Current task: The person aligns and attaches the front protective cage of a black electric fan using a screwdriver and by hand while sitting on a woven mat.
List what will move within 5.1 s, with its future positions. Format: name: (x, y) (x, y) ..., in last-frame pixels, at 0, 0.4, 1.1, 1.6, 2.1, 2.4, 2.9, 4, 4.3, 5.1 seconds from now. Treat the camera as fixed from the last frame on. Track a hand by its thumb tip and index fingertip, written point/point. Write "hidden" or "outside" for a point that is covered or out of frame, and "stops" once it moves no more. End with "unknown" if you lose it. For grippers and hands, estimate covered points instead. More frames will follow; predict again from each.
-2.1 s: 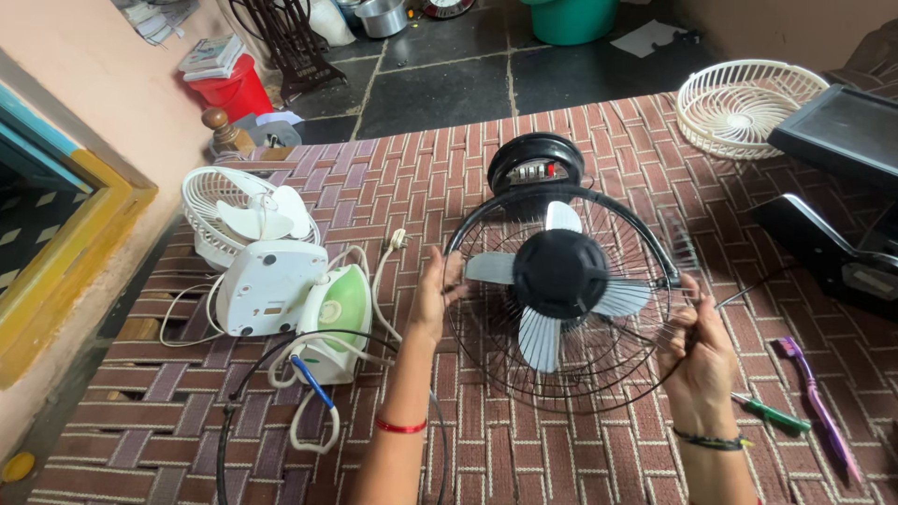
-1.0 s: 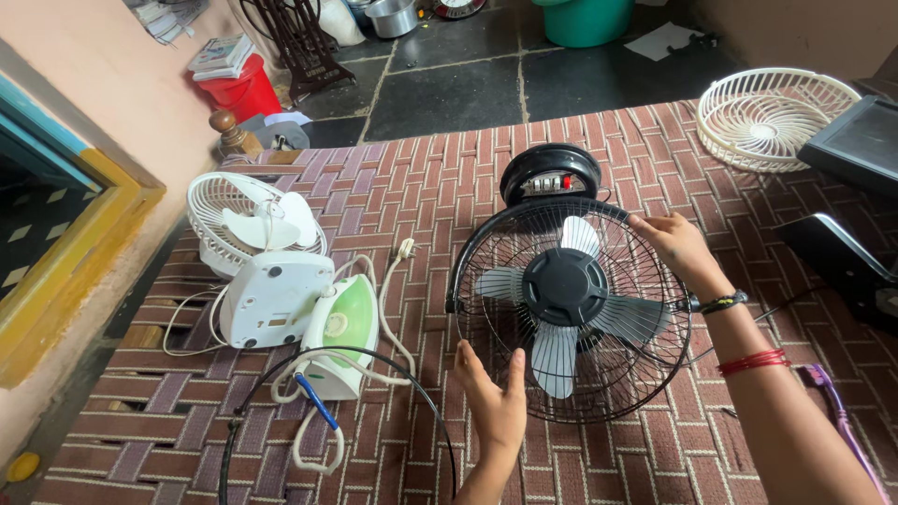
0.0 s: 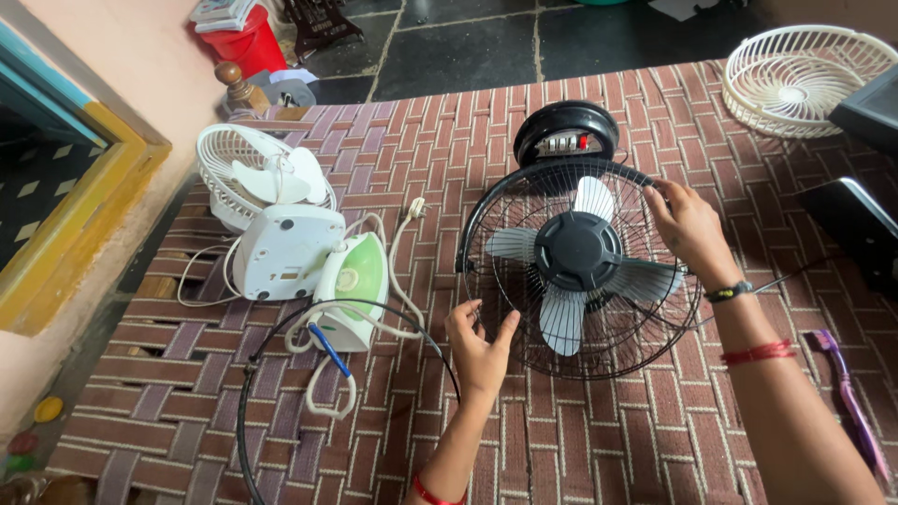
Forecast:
left hand: (514, 316)/(478, 303) (495, 308)/(476, 308) (477, 263)/(462, 261) (488, 266)/(463, 258) (489, 268)/(465, 259) (486, 269)/(463, 262) (484, 272)/(462, 265) (486, 272)/(463, 266) (485, 274)/(463, 267) (522, 383)/(522, 354)
right hand: (648, 192)/(657, 184) (651, 190)/(658, 192) (697, 305)/(700, 291) (699, 304)/(699, 285) (706, 305)/(704, 287) (707, 301)/(699, 290) (691, 295)/(695, 294) (694, 297)/(696, 296) (695, 297)/(697, 298) (725, 318)/(737, 303)

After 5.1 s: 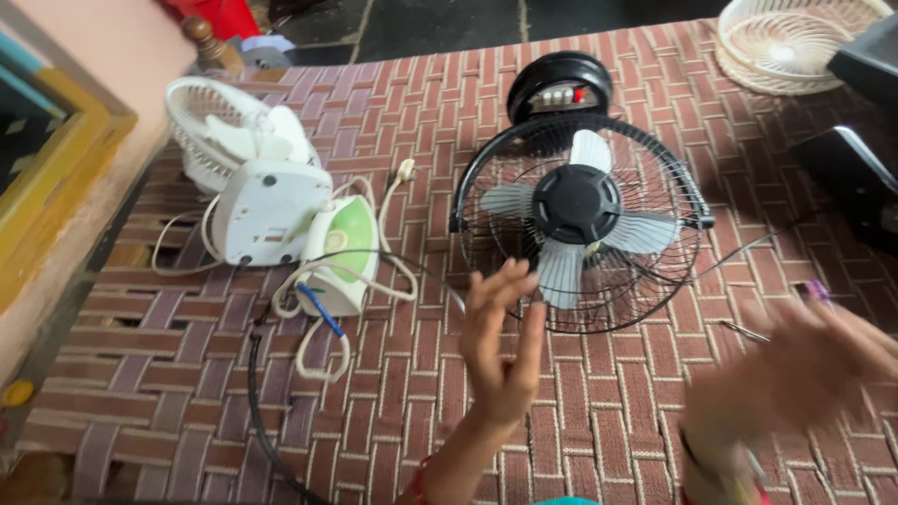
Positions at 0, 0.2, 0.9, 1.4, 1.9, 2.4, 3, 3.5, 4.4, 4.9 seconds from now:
black plastic fan rim ring: (369, 382) (369, 382) (369, 382) (324, 410) (533, 297) (591, 292) (575, 214) (580, 229) stops
left hand: (528, 306)/(527, 278) (320, 358)/(316, 345) (265, 335)/(243, 314) (172, 349)/(171, 323) (377, 371)/(398, 372) (429, 297)/(429, 266) (460, 132)/(462, 126) (477, 155)/(475, 149) (463, 207)/(456, 201) (467, 177)/(459, 172)
right hand: (734, 234)/(746, 220) (679, 249)/(700, 229) (553, 345)/(582, 301) (491, 446)/(504, 390) (705, 345)/(681, 338) (735, 216)/(733, 199) (675, 111)/(669, 95) (667, 139)/(662, 125) (694, 189)/(694, 173) (682, 165)/(677, 157)

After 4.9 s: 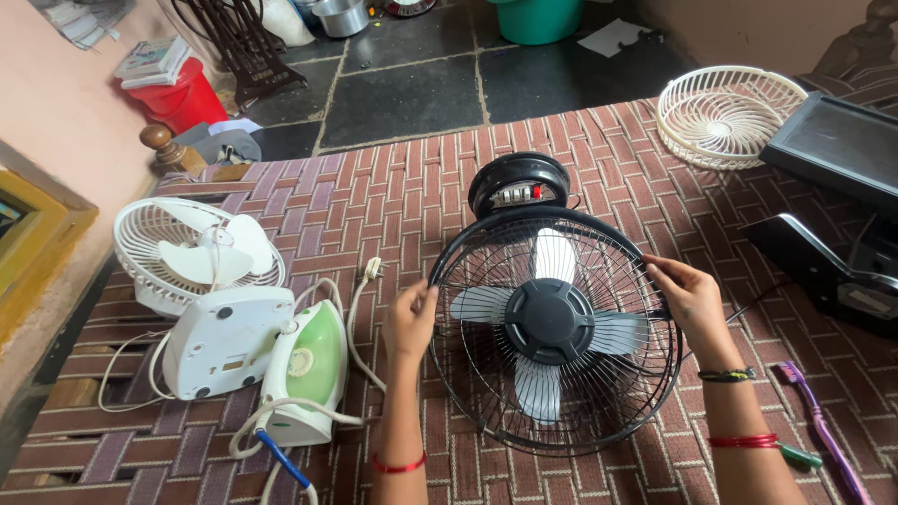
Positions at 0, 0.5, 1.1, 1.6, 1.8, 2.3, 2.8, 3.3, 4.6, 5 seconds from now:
black wire front fan cage: (549, 321) (547, 324) (549, 315) (545, 312) (545, 311) (549, 305) (548, 310) (548, 309) (546, 303) (540, 310)
left hand: (435, 290)/(427, 281) (473, 239)/(472, 238) (471, 235)/(477, 229) (463, 243)/(466, 237) (462, 244)/(465, 239) (465, 246)/(467, 235) (465, 249)/(467, 239) (461, 250)/(464, 243) (460, 240)/(466, 237) (460, 241)/(465, 238)
right hand: (652, 268)/(645, 258) (636, 256)/(629, 242) (638, 260)/(632, 247) (637, 255)/(629, 242) (637, 255)/(629, 243) (623, 260)/(634, 252) (595, 280)/(633, 250) (598, 264)/(621, 237) (591, 230)/(615, 237) (587, 242)/(610, 246)

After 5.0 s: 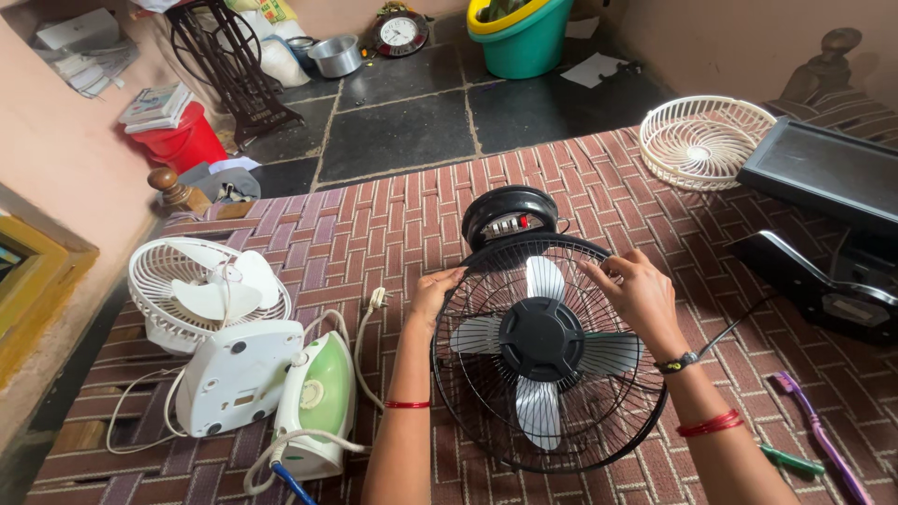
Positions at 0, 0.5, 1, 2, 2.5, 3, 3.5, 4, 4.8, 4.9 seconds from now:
black wire front fan cage: (542, 338) (537, 343) (544, 353) (550, 362) (603, 444) (604, 473) (592, 466) outside outside outside
black plastic fan rim ring: (549, 353) (547, 356) (547, 361) (558, 369) (605, 453) (606, 475) (603, 478) outside outside outside
black table fan with silver blades: (536, 317) (536, 317) (536, 317) (543, 332) (582, 412) (584, 437) (576, 433) stops
left hand: (461, 272)/(466, 270) (462, 271)/(467, 270) (465, 275)/(469, 269) (453, 284)/(458, 284) (467, 368)/(477, 363) (468, 397)/(468, 368) (477, 486)/(457, 450) outside/(360, 470) (248, 488)/(296, 445) (251, 504)/(297, 457)
right hand: (583, 271)/(605, 273) (584, 272)/(606, 278) (594, 277)/(627, 268) (674, 380)/(660, 376) (751, 437)/(730, 429) (775, 460)/(752, 441) (772, 457)/(750, 454) outside outside outside

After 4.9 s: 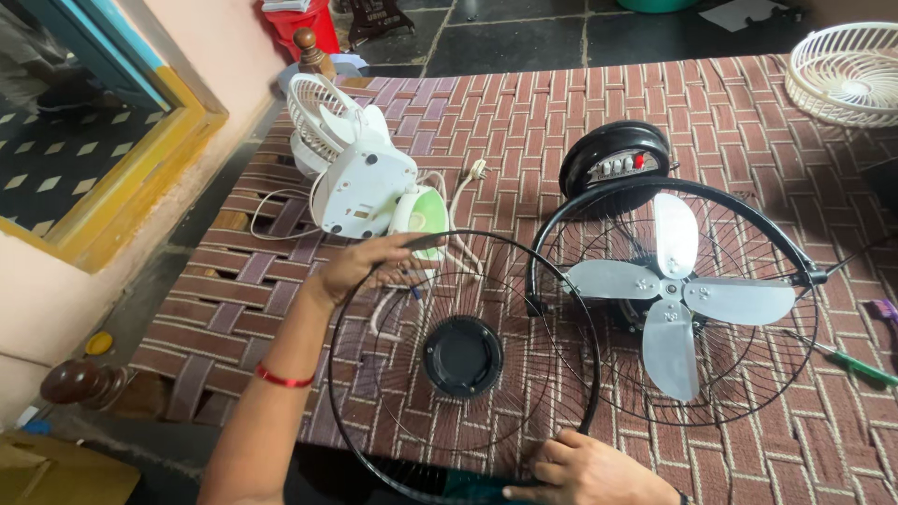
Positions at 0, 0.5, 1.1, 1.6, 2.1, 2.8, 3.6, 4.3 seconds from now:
black wire front fan cage: (462, 356) (486, 374) (490, 374) (480, 349) (502, 268) (552, 234) (564, 206) (576, 186)
black plastic fan rim ring: (463, 369) (490, 377) (498, 373) (484, 348) (507, 260) (576, 246) (600, 194) (613, 166)
left hand: (401, 250)/(430, 237) (425, 276)/(445, 256) (437, 283)/(452, 258) (392, 277)/(400, 246) (350, 266)/(342, 236) (439, 303)/(419, 269) (494, 320)/(483, 300) (493, 308)/(488, 283)
right hand: (546, 501)/(504, 487) (614, 335)/(609, 303) (619, 335)/(614, 313) (623, 347)/(620, 326) (665, 321)/(665, 304) (731, 284)/(742, 283) (736, 281)/(743, 286) (740, 281)/(744, 288)

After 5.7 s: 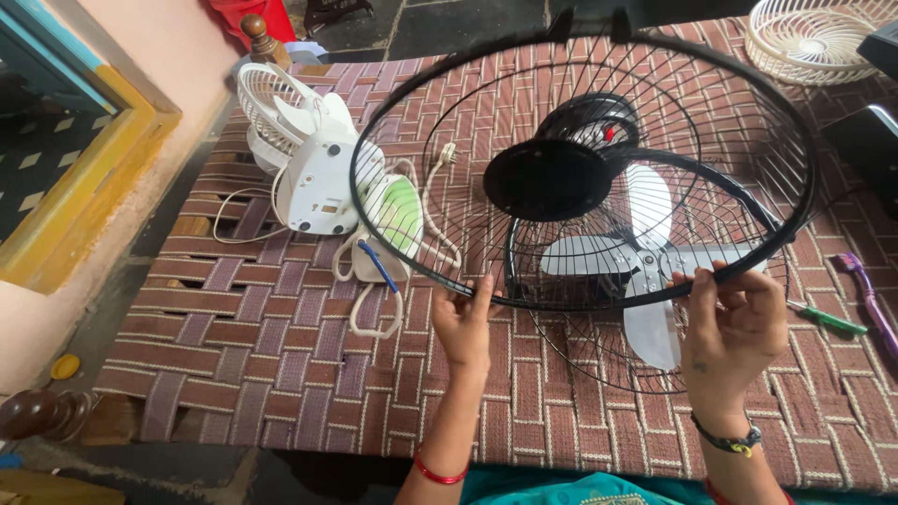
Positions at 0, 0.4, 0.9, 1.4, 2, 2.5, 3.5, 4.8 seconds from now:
black wire front fan cage: (549, 180) (540, 196) (472, 243) (429, 281) (432, 276) (420, 255) (429, 268) (396, 259)
black plastic fan rim ring: (584, 171) (570, 195) (488, 251) (443, 299) (448, 288) (429, 250) (446, 273) (398, 256)
left hand: (483, 280)/(468, 278) (424, 287)/(426, 271) (388, 328)/(383, 321) (379, 359)/(362, 352) (399, 363)/(359, 347) (401, 359)/(358, 340) (407, 359)/(352, 341) (385, 381)/(341, 377)
right hand: (704, 274)/(715, 276) (693, 274)/(704, 276) (613, 300)/(626, 288) (558, 311)/(579, 287) (473, 367)/(451, 343) (451, 351)/(439, 341) (449, 385)/(430, 364) (443, 401)/(420, 372)

